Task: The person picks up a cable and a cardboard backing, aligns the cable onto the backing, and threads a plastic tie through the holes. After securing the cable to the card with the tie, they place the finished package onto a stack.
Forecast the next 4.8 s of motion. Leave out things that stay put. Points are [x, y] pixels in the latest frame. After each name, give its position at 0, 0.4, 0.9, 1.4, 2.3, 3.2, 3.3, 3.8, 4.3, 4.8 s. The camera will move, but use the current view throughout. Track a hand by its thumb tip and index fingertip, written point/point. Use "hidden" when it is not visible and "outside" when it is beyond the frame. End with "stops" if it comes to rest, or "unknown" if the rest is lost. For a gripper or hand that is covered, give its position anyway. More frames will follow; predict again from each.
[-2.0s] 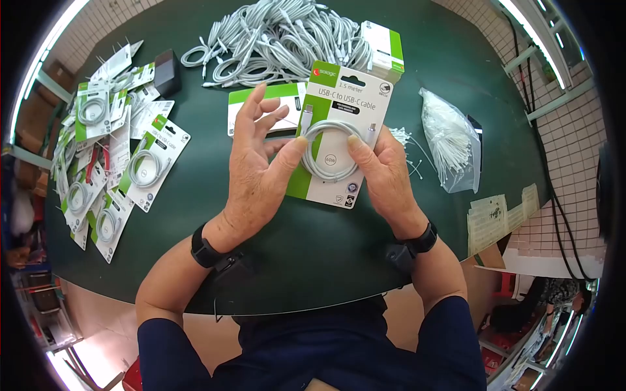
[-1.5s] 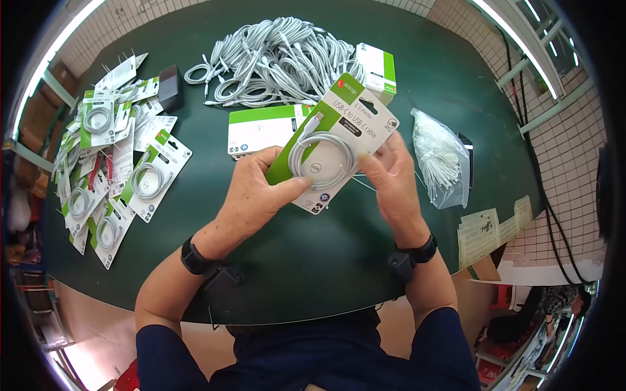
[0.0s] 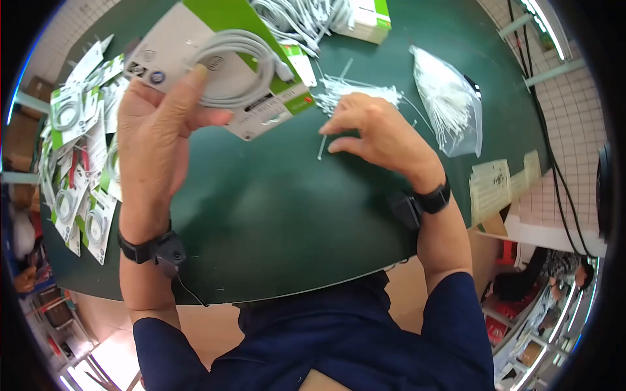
green and white backing card: [221, 66] [234, 84] [237, 98] [229, 101] [272, 102] [260, 98] [262, 97] [261, 97] [273, 118] [339, 184]
coiled white USB cable: [233, 68] [232, 85] [235, 101] [225, 104] hidden hidden hidden hidden hidden [333, 196]
white plastic zip tie: hidden hidden hidden hidden [361, 89] [353, 150] [348, 151] [345, 149] [334, 147] [365, 148]
left hand: [192, 70]/[200, 48] [202, 94]/[194, 86] [200, 96]/[211, 89] [190, 83]/[204, 79] [275, 127]/[272, 99] [272, 137]/[259, 123] [273, 138]/[260, 125] [271, 138]/[261, 125] [285, 152]/[284, 134] [330, 195]/[336, 174]
right hand: [335, 139]/[331, 127] [337, 140]/[340, 136] [346, 123]/[340, 121] [347, 108]/[341, 107] [364, 89]/[367, 85] [348, 162]/[364, 145] [346, 162]/[361, 146] [342, 158]/[352, 143] [329, 152]/[335, 139] [373, 178]/[358, 139]

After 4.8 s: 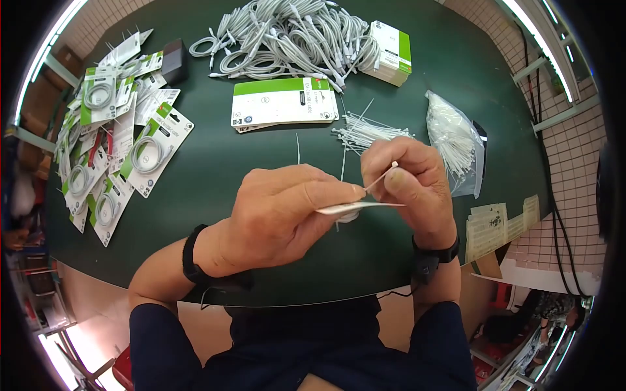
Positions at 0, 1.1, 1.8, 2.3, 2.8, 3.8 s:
green and white backing card: [352, 207] [324, 176] [320, 175] [321, 175] [322, 178] [324, 182]
coiled white USB cable: [346, 216] [324, 180] [323, 171] [323, 172] [324, 176] [328, 184]
white plastic zip tie: [377, 181] [343, 175] [329, 196] [330, 194] [324, 197] [348, 155]
left hand: [344, 215]/[352, 199] [324, 171]/[328, 147] [306, 149]/[319, 137] [307, 150]/[318, 136] unknown
right hand: [380, 205]/[372, 173] [334, 165]/[346, 165] [319, 187]/[333, 188] [320, 196]/[334, 191] [313, 199]/[328, 196] [344, 160]/[359, 153]

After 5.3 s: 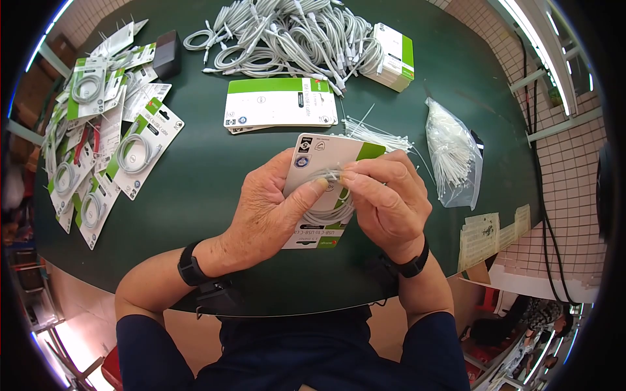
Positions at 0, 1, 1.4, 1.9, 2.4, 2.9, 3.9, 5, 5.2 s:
green and white backing card: [328, 194] [333, 198] [346, 215] [339, 214] [328, 223] [311, 200] [313, 192] [339, 183] [341, 181]
coiled white USB cable: [329, 195] [335, 203] [348, 220] [342, 216] [334, 228] [315, 199] [317, 190] [341, 177] [342, 174]
white plastic zip tie: [335, 176] [344, 193] [355, 209] [343, 194] [335, 204] [320, 169] [319, 162] [341, 148] [344, 146]
left hand: [323, 183]/[331, 159] [329, 192]/[337, 164] [341, 214]/[345, 184] [336, 209]/[342, 180] [342, 220]/[333, 193] [324, 176]/[316, 154] [318, 170]/[310, 136] [330, 206]/[344, 192] [327, 205]/[344, 191]
right hand: [347, 180]/[347, 174] [390, 147]/[395, 130] [364, 177]/[356, 180] [350, 162]/[359, 167] [333, 174]/[350, 171] [366, 143]/[366, 134] [324, 176]/[331, 143] [352, 153]/[354, 138] [353, 153]/[355, 137]

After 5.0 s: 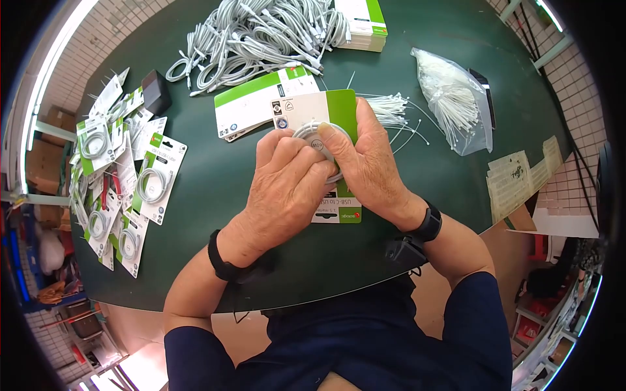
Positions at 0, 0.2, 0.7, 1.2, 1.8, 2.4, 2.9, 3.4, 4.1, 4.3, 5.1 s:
green and white backing card: [323, 158] [325, 156] [330, 152] [327, 160] [327, 162] [319, 140] [311, 140] [314, 138] [113, 132] [69, 171] [97, 144]
coiled white USB cable: [324, 152] [324, 148] [326, 148] [326, 150] [325, 154] [320, 131] [311, 129] [313, 126] [101, 130] [67, 177] [96, 145]
white plastic zip tie: [314, 124] [317, 121] [316, 119] [312, 121] [309, 127] [310, 101] [294, 99] [285, 106] hidden hidden hidden
left hand: [325, 183]/[330, 165] [322, 182]/[329, 165] [326, 187]/[329, 166] [314, 189]/[319, 182] [323, 191]/[324, 185] [308, 152]/[310, 132] [290, 142]/[296, 126] [280, 163]/[280, 142] [82, 174]/[87, 164] [68, 180]/[77, 166] [197, 82]/[196, 74]
right hand: [322, 125]/[326, 111] [324, 125]/[327, 110] [335, 121]/[328, 102] [325, 120]/[320, 108] [320, 122]/[315, 112] [335, 115]/[334, 93] [323, 141]/[319, 130] [319, 148]/[318, 134] [314, 157]/[309, 151] [314, 160]/[308, 154] [314, 162]/[309, 157]

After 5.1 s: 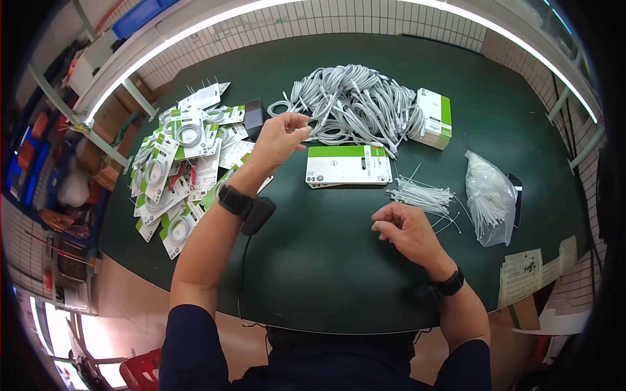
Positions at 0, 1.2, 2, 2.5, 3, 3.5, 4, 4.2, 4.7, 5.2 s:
coiled white USB cable: hidden [382, 191] [398, 187] [351, 183] [368, 204] [370, 205] [367, 208] [364, 207] [363, 209] [368, 211]
left hand: [309, 133]/[307, 124] [377, 214]/[396, 199] [400, 236]/[398, 198] [321, 163]/[354, 189] [344, 178]/[370, 207] [333, 169]/[367, 172] [353, 178]/[365, 183] [351, 176]/[369, 179] [351, 179]/[366, 177] [354, 180]/[374, 186]
right hand: [378, 224]/[374, 220] [399, 206]/[387, 194] [391, 213]/[400, 184] [383, 219]/[382, 198] [390, 201]/[375, 192] [396, 195]/[379, 184] [393, 199]/[379, 207] [386, 204]/[375, 214] [382, 208]/[372, 223] [389, 205]/[379, 224]

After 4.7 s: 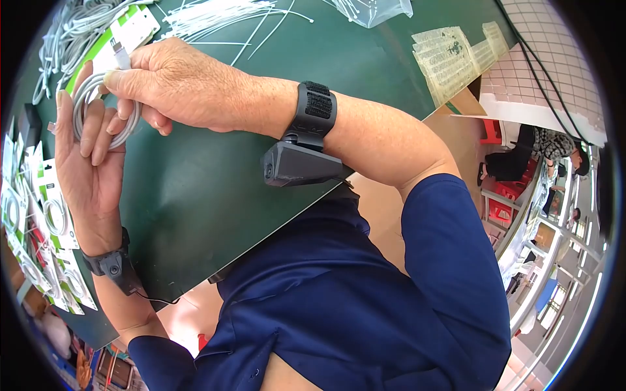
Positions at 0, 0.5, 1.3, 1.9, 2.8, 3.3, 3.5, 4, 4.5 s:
coiled white USB cable: [106, 109] [111, 105] [115, 117] [129, 128] [114, 112] [89, 87] [93, 94] [83, 91] [115, 92]
left hand: [66, 98]/[97, 64] [72, 93]/[110, 63] [65, 94]/[116, 68] [129, 121]/[132, 88] [100, 112]/[98, 73] [161, 114]/[97, 50] [152, 122]/[102, 64] [118, 122]/[100, 110] [131, 132]/[122, 125]
right hand: [111, 87]/[128, 114] [116, 73]/[135, 105] [119, 64]/[112, 84] [117, 117]/[141, 118] [123, 98]/[149, 115] [108, 70]/[119, 99] [108, 66]/[116, 53] [105, 80]/[104, 39] [160, 124]/[133, 105]

